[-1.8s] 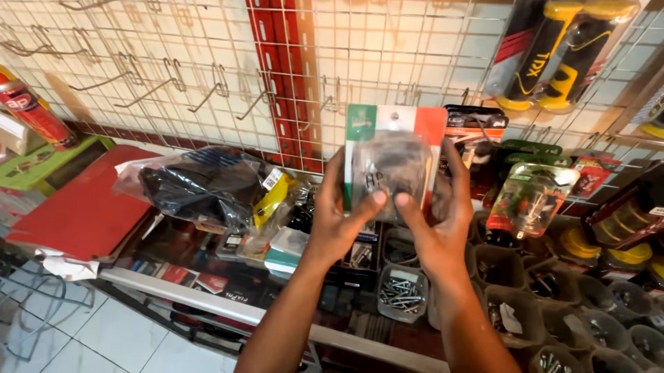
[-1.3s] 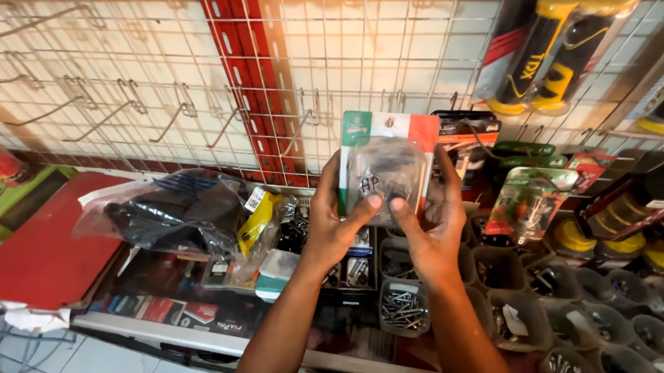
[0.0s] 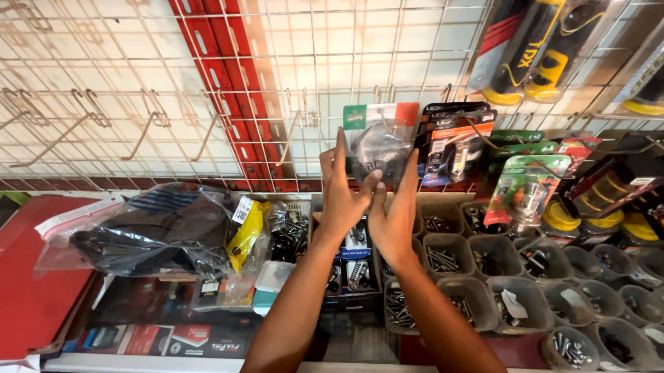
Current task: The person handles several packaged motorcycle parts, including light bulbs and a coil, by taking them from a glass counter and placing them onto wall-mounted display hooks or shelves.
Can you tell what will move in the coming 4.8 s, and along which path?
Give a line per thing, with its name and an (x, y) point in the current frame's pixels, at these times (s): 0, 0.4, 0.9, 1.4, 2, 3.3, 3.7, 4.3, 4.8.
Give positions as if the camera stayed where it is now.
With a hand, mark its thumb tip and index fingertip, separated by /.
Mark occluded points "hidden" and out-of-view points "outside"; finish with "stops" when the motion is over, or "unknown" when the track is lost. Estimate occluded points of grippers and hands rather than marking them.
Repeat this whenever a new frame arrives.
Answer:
left hand: (382, 173)/(337, 131) (384, 175)/(341, 132) (384, 176)/(338, 135) (383, 185)/(337, 146) (395, 259)/(365, 222) outside outside outside unknown
right hand: (381, 181)/(417, 152) (375, 204)/(417, 156) (378, 210)/(420, 159) (379, 219)/(418, 173) (405, 279)/(404, 238) outside outside outside outside

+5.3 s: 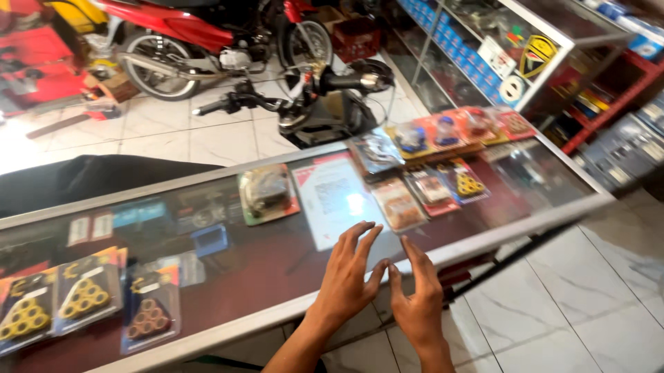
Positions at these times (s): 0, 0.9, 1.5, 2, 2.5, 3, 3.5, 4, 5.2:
beige part in green-white-red blister pack: (268, 193) (244, 199) (229, 194) (247, 187) (296, 196) (350, 241) (403, 261) (494, 307) outside
left hand: (385, 263)/(379, 225) (239, 196)/(205, 197) (235, 196)/(209, 195) (249, 202)/(226, 181) (293, 203)/(277, 188) (350, 246)/(333, 227) (404, 274)/(387, 245) (502, 342)/(484, 282) outside
right hand: (391, 266)/(406, 237) (248, 212)/(263, 178) (242, 209)/(249, 180) (258, 198)/(266, 177) (307, 214)/(311, 188) (362, 264)/(371, 229) (413, 290)/(424, 261) (512, 344)/(522, 309) outside

